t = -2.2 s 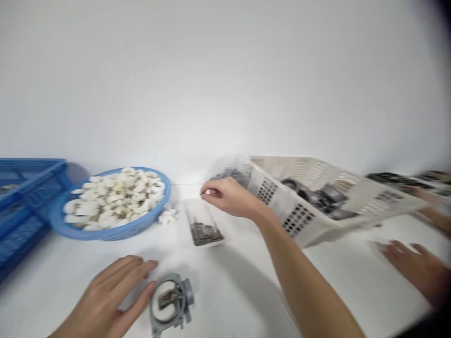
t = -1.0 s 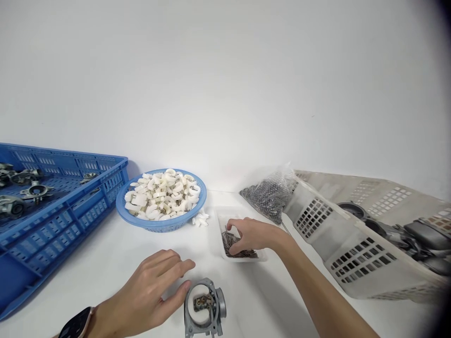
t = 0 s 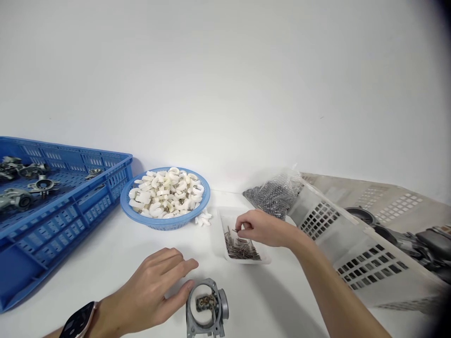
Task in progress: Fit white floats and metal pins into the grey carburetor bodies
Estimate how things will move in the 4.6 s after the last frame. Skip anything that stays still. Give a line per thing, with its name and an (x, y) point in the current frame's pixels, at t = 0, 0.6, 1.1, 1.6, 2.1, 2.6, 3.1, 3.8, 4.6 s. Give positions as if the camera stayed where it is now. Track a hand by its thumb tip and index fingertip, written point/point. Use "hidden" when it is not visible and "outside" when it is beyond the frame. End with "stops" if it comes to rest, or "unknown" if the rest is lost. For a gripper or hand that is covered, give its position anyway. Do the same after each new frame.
right hand: (241, 234)/(244, 239) (245, 214)/(249, 222) (248, 212)/(251, 219) (253, 222)/(251, 222) (254, 258)/(249, 244) (257, 253)/(252, 249) (252, 226)/(260, 235) (255, 225)/(264, 233) (248, 257)/(243, 247)

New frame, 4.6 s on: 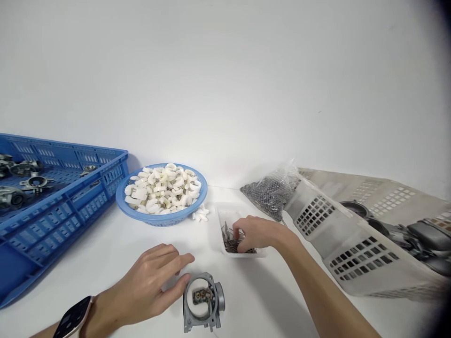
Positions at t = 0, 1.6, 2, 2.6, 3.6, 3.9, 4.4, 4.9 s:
small metal pin: hidden hidden hidden hidden hidden (248, 238) (243, 224) (245, 222)
right hand: (244, 251)/(240, 241) (246, 225)/(245, 225) (247, 221)/(248, 224) (242, 249)/(239, 244) (255, 250)/(251, 245) (254, 242)/(257, 243) (249, 225)/(252, 231) (250, 223)/(254, 229)

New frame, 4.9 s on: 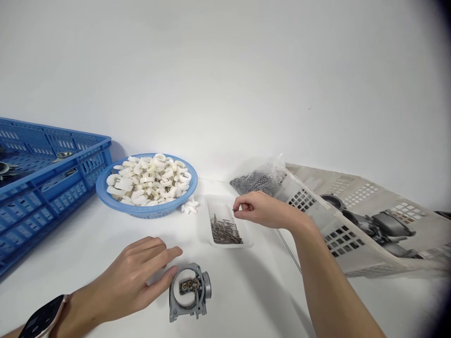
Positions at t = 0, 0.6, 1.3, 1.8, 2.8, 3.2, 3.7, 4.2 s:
small metal pin: (233, 213) (233, 213) (227, 217) (210, 278) (198, 273) (198, 272) (198, 273) (198, 284)
left hand: (171, 265)/(182, 255) (170, 265)/(182, 255) (179, 284)/(185, 258) (181, 306)/(189, 276) (183, 299)/(192, 276) (184, 300)/(192, 277) (182, 296)/(193, 274) (183, 295)/(191, 279)
right hand: (238, 215)/(242, 220) (238, 217)/(241, 222) (228, 218)/(230, 221) (212, 272)/(211, 276) (198, 267)/(202, 269) (199, 266)/(202, 269) (195, 271)/(202, 265) (196, 291)/(198, 267)

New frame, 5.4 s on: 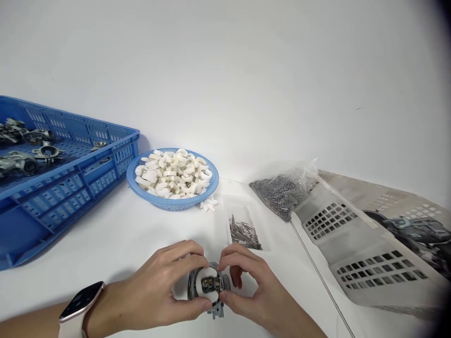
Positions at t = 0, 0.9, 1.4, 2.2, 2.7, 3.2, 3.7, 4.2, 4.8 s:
left hand: (204, 297)/(211, 273) (206, 299)/(211, 271) (206, 300)/(210, 276) (203, 310)/(207, 277) (204, 313)/(206, 278) stops
right hand: (223, 295)/(218, 277) (224, 292)/(219, 282) (230, 297)/(227, 277) (231, 305)/(225, 282) (230, 293)/(226, 279) (229, 294)/(225, 284) (231, 300)/(224, 287) (230, 297)/(224, 286) (229, 294)/(221, 285)

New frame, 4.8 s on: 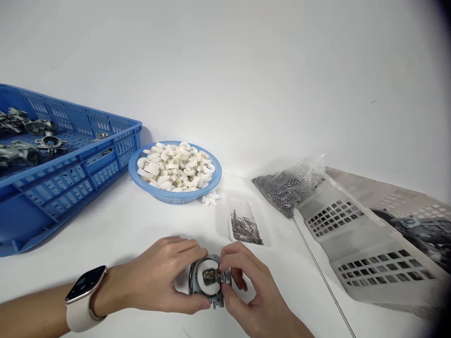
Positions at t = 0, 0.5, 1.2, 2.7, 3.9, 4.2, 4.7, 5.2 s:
right hand: (229, 286)/(223, 277) (231, 288)/(224, 277) (231, 293)/(222, 279) (230, 287)/(221, 275) (231, 293)/(220, 276) (231, 287)/(221, 273) (235, 297)/(222, 277) (233, 286)/(222, 270)

